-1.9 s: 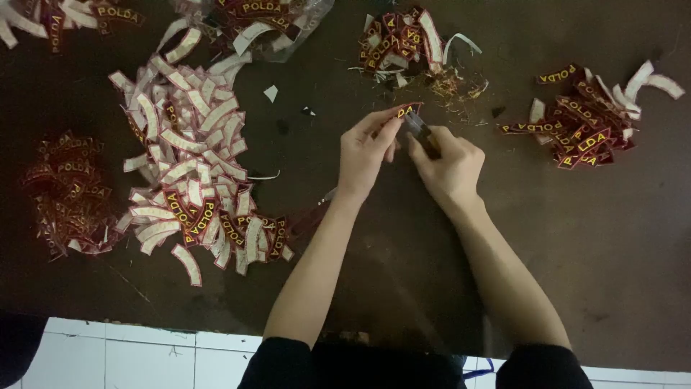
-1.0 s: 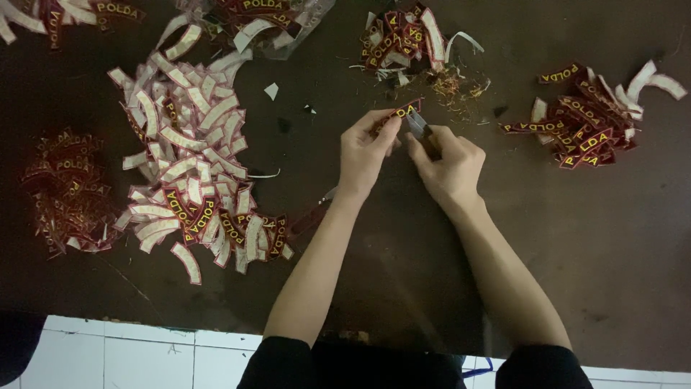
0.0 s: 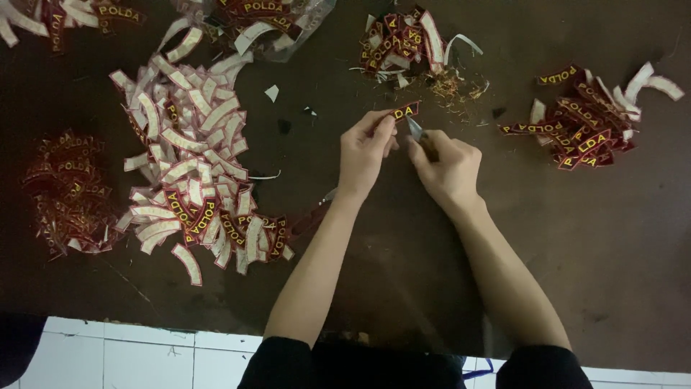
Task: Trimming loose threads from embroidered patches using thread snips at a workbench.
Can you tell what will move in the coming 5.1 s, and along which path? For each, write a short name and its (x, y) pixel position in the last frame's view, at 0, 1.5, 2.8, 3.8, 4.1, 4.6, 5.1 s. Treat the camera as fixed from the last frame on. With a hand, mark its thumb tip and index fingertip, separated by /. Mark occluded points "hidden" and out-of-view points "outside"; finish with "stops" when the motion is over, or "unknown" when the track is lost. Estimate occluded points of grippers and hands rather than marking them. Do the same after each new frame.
dark-handled thread snips: (421, 137) (455, 130) (438, 134) (438, 134) (425, 134) (422, 135) (421, 138)
maroon POLDA patch: (398, 113) (401, 132) (387, 130) (413, 120) (409, 113) stops
left hand: (393, 121)/(400, 115) (413, 132)/(415, 124) (404, 128)/(408, 122) (402, 125)/(411, 122) (393, 120)/(403, 117) (394, 121)/(402, 124) (393, 122)/(400, 124)
right hand: (411, 142)/(422, 143) (434, 125)/(428, 126) (439, 133)/(426, 135) (421, 138)/(438, 120) (410, 136)/(429, 126) (410, 140)/(426, 130) (408, 139)/(419, 135)

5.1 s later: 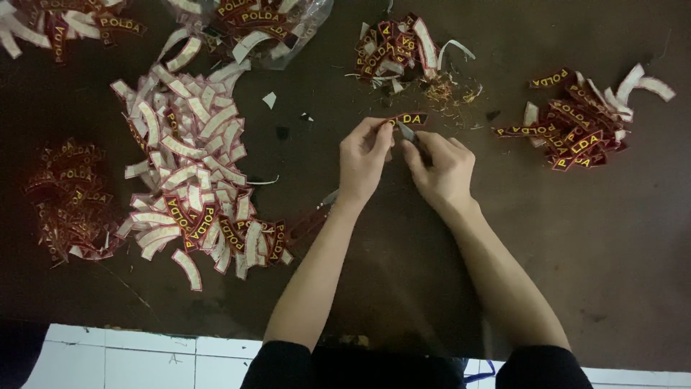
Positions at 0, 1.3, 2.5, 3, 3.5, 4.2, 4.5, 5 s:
dark-handled thread snips: (416, 142) (486, 119) (418, 151) (447, 77) (532, 126) (420, 144) (422, 144) (442, 141)
maroon POLDA patch: (403, 120) (408, 135) (387, 162) (418, 70) (485, 105) (575, 153) stops
maroon POLDA patch: hidden hidden hidden hidden hidden hidden (177, 129) (395, 135)
left hand: (387, 126)/(395, 128) (406, 137)/(408, 136) (328, 130)/(339, 111) (338, 129)/(338, 113) (368, 130)/(371, 119) (218, 142)/(209, 148) (171, 136)/(165, 134) (376, 136)/(376, 134)
right hand: (403, 143)/(413, 139) (474, 107)/(450, 107) (400, 164)/(404, 165) (434, 83)/(431, 91) (517, 138)/(536, 122) (416, 151)/(426, 128) (416, 150)/(426, 128) (415, 139)/(413, 139)

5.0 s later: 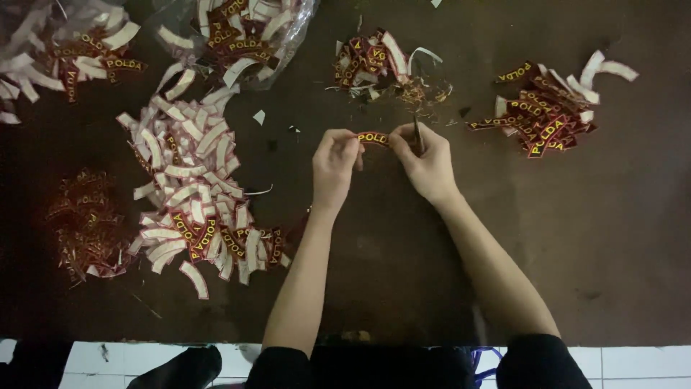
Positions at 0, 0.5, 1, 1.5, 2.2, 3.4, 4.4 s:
dark-handled thread snips: (418, 138) (383, 151) (399, 141) (390, 139) stops
maroon POLDA patch: (375, 137) (368, 125) (320, 110) (376, 115) stops
red-handled thread snips: (301, 223) (301, 223) (282, 229) (292, 211) stops
left hand: (357, 140)/(356, 138) (346, 132)/(349, 133) (299, 126)/(302, 124) (356, 124)/(359, 122) (359, 126)/(368, 127) stops
right hand: (393, 139)/(392, 140) (369, 156)/(383, 140) (385, 147)/(401, 133) (377, 146)/(395, 135) (386, 143)/(392, 135) (381, 143)/(392, 139) (381, 146)/(395, 136)

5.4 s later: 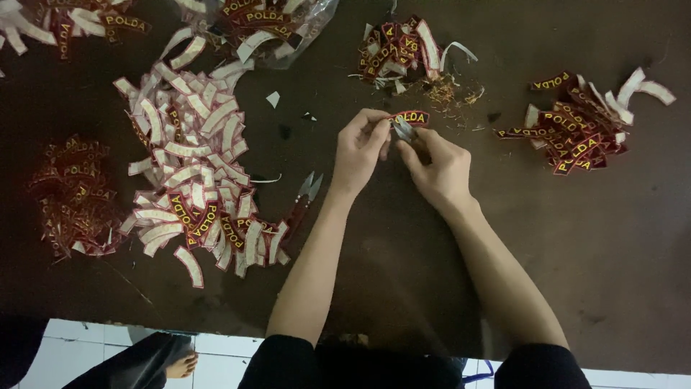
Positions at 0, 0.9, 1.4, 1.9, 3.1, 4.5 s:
right hand: (401, 142)/(412, 135) (402, 141)/(421, 129) (409, 138)/(424, 127) (406, 144)/(417, 135) stops

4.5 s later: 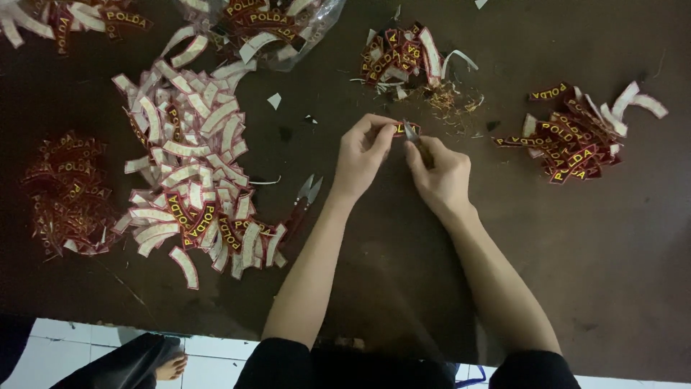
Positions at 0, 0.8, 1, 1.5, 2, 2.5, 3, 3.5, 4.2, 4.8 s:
dark-handled thread snips: (417, 142) (417, 143) (415, 142) (433, 137) (453, 132) (438, 147) (448, 139) (447, 142) (414, 140) (416, 138)
left hand: (393, 127)/(399, 129) (389, 125)/(398, 121) (391, 129)/(398, 124) (391, 132)/(400, 127) (401, 131)/(399, 114) (401, 135)/(411, 134) (400, 135)/(406, 132) (401, 136)/(407, 135) (383, 121)/(391, 117) (388, 127)/(395, 125)
right hand: (409, 146)/(416, 145) (402, 149)/(421, 153) (403, 149)/(420, 151) (457, 117)/(445, 113) (426, 130)/(420, 135) (409, 141)/(417, 133) (421, 135)/(421, 133) (420, 136)/(417, 135) (402, 147)/(419, 130) (404, 146)/(419, 127)

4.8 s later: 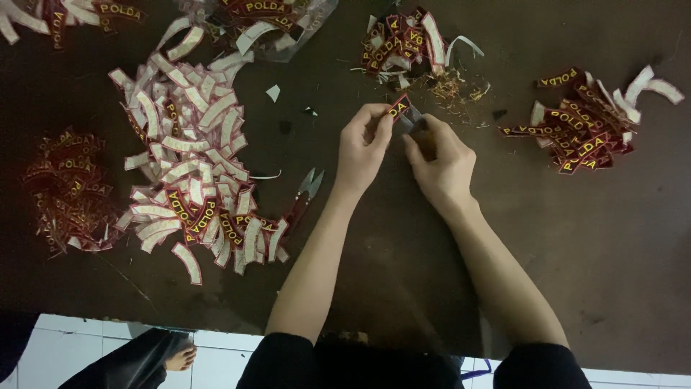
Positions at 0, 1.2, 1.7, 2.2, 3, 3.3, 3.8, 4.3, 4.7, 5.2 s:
dark-handled thread snips: (419, 129) (438, 141) (428, 139) (436, 141) (420, 129) (418, 131) (416, 133) (415, 135) (417, 131) (433, 143)
maroon POLDA patch: (394, 111) (397, 128) (398, 133) (393, 133) (394, 113) (393, 115) (393, 113) (393, 115) (388, 122) (398, 132)
left hand: (390, 118)/(397, 116) (410, 125)/(412, 123) (409, 131)/(414, 126) (410, 131)/(412, 129) (391, 116)/(397, 114) (393, 117)/(397, 121) (389, 117)/(397, 120) (391, 119)/(399, 117) (394, 121)/(401, 113) (405, 134)/(412, 124)
right hand: (407, 138)/(423, 117) (420, 130)/(423, 126) (422, 135)/(428, 131) (428, 135)/(429, 140) (407, 137)/(425, 125) (406, 138)/(422, 123) (405, 140)/(416, 127) (406, 137)/(412, 131) (400, 136)/(415, 121) (415, 132)/(424, 118)

